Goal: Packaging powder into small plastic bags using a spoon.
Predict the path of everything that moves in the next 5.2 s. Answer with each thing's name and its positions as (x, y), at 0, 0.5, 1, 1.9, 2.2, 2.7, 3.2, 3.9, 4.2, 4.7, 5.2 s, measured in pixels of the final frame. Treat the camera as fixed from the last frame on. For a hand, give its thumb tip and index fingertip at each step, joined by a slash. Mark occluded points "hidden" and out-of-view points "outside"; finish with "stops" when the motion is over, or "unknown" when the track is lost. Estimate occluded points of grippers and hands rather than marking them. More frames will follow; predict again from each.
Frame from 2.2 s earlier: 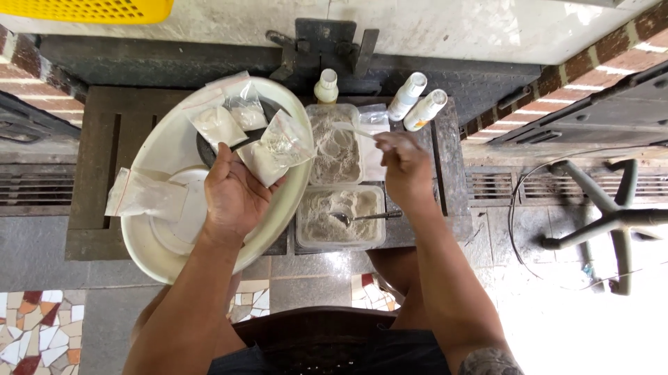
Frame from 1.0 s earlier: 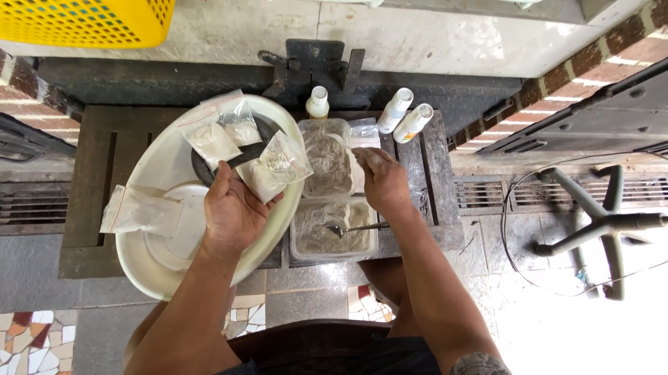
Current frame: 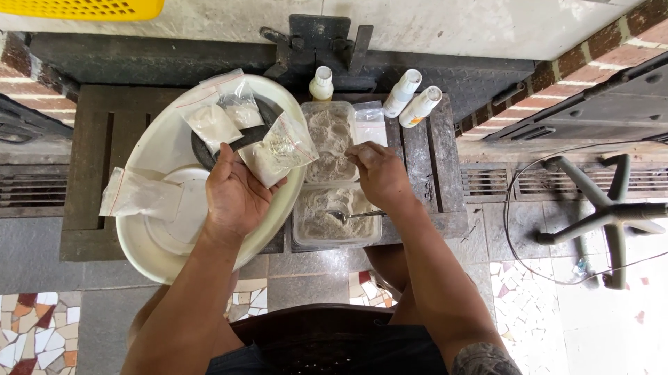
small zip bag of powder: (279, 149) (280, 149) (279, 150) (280, 151) (280, 151) (287, 154) (290, 158) (272, 146) (278, 149) stops
white plastic spoon: (348, 151) (350, 148) (363, 137) (366, 138) (367, 139) (386, 137) (358, 151) (376, 128) (356, 137) (358, 137) (370, 135)
left hand: (218, 141)/(256, 143) (217, 140)/(257, 142) (219, 141)/(259, 142) (219, 141)/(259, 144) (218, 140)/(257, 145) (226, 143)/(268, 148) (234, 146)/(276, 148) (215, 142)/(255, 140) (218, 142)/(258, 141) (218, 142)/(258, 145) (220, 143)/(258, 147)
right hand: (352, 154)/(348, 153) (358, 152)/(352, 152) (370, 141)/(369, 139) (385, 136)/(378, 138) (386, 135)/(379, 136) (441, 130)/(420, 138) (395, 150)/(383, 154) (416, 135)/(402, 135) (376, 140)/(369, 137) (377, 141)/(368, 137) (400, 134)/(385, 133)

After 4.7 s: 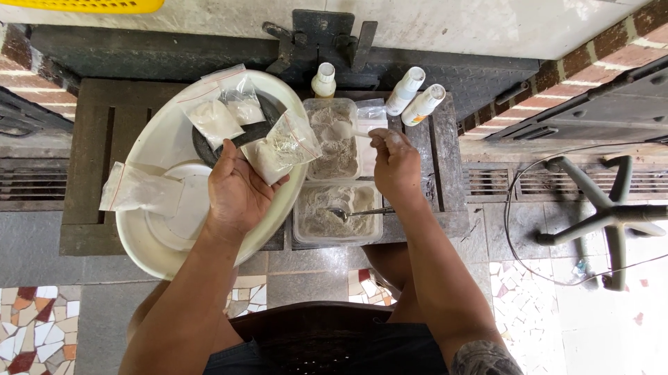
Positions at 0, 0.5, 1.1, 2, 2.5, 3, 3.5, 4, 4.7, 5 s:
white plastic spoon: (360, 134) (373, 132) (369, 137) (363, 139) (361, 140) (378, 133) (377, 137) (377, 138) (343, 150) (338, 150)
right hand: (379, 139)/(371, 135) (404, 132)/(388, 131) (417, 135)/(396, 140) (379, 140)/(371, 137) (374, 141)/(367, 139) (409, 131)/(394, 132) (425, 136)/(404, 142) (422, 149)/(403, 150) (350, 156)/(342, 153) (345, 158)/(339, 155)

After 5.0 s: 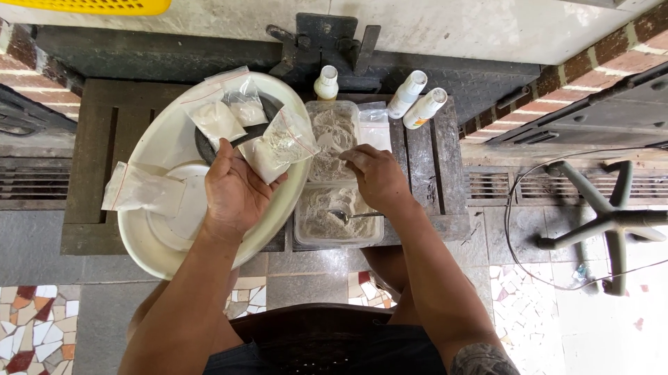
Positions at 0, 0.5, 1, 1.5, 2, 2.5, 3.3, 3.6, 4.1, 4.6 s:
white plastic spoon: (340, 152) (338, 158) (342, 162) (350, 164) (356, 161) (363, 160) (365, 162) (367, 161) (364, 157) (360, 150)
right hand: (348, 160)/(341, 157) (339, 163)/(333, 157) (348, 159)/(342, 160) (359, 159)/(353, 159) (371, 151)/(365, 152) (378, 151)/(370, 154) (376, 149)/(373, 155) (377, 151)/(376, 158) (371, 148)/(370, 152) (364, 151)/(365, 149)

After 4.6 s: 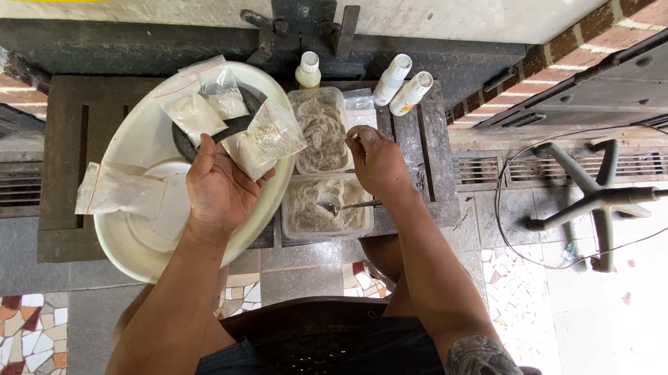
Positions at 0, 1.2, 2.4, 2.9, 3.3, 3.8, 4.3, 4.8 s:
right hand: (350, 141)/(351, 139) (349, 137)/(346, 135) (368, 133)/(372, 130) (369, 130)/(367, 131) (361, 138)/(359, 133) (363, 134)/(361, 131) (354, 136)/(352, 142) (364, 132)/(360, 130)

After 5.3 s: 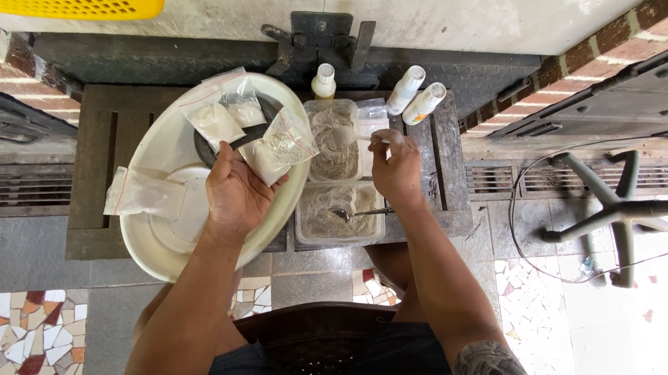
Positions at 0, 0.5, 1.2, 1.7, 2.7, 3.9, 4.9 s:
small zip bag of powder: (279, 145) (283, 149) (289, 151) (293, 155) (282, 147) stops
white plastic spoon: (364, 138) (369, 137) (382, 136) (358, 146) (353, 138) (359, 139) (364, 141)
left hand: (215, 138)/(257, 140) (221, 140)/(259, 142) (228, 144)/(268, 145) (236, 145)/(275, 148) (221, 140)/(261, 142) stops
right hand: (378, 141)/(373, 139) (387, 140)/(378, 138) (424, 128)/(411, 136) (383, 145)/(377, 150) (371, 142)/(366, 140) (373, 142)/(368, 142) (376, 142)/(372, 144)

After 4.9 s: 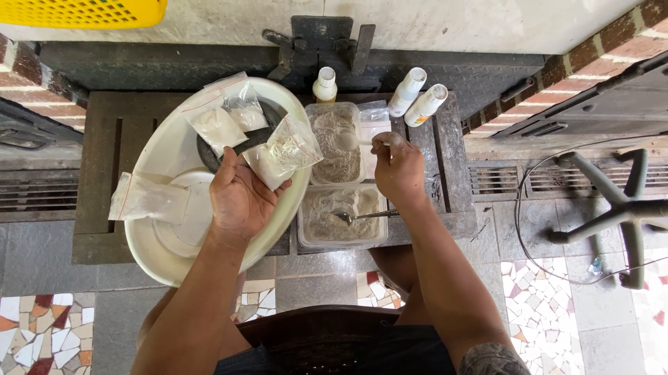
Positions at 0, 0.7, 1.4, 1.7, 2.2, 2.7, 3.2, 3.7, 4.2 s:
small zip bag of powder: (283, 151) (285, 153) (295, 158) (301, 163) (294, 161) (296, 161) (308, 170) (340, 165) (343, 160)
white plastic spoon: (366, 143) (378, 137) (380, 141) (353, 161) (363, 155) (354, 146) (347, 147) hidden hidden
left hand: (221, 144)/(260, 146) (228, 146)/(266, 150) (239, 151)/(274, 154) (248, 152)/(284, 156) (239, 150)/(275, 155) (239, 150)/(279, 154) (254, 158)/(290, 157) (275, 162)/(303, 157) (296, 173)/(310, 174)
right hand: (378, 143)/(374, 146) (405, 136)/(396, 136) (419, 134)/(407, 140) (376, 168)/(368, 167) (397, 163)/(387, 163) (368, 148)/(365, 146) (328, 185)/(335, 174) (354, 167)/(357, 172) (365, 166)/(363, 175)

